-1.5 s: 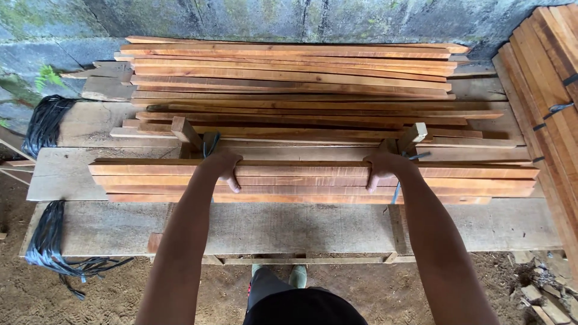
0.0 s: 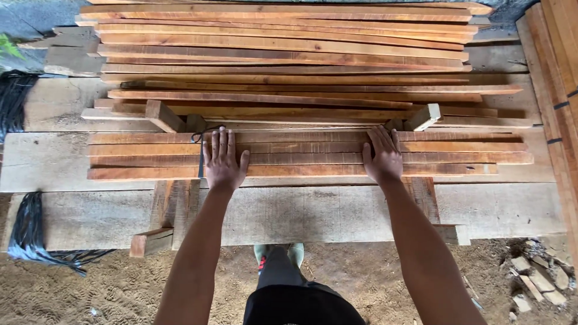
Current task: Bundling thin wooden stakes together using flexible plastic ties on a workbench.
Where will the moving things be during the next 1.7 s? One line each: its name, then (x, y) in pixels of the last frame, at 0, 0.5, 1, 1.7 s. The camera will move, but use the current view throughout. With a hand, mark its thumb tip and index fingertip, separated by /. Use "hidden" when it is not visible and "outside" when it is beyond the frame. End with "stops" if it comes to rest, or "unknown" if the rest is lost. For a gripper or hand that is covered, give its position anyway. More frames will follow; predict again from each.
left hand: (246, 153)/(231, 133) (247, 156)/(231, 135) (263, 168)/(263, 164) (239, 165)/(244, 174)
right hand: (366, 143)/(369, 130) (370, 147)/(372, 131) (343, 132)/(354, 129) (329, 133)/(352, 151)

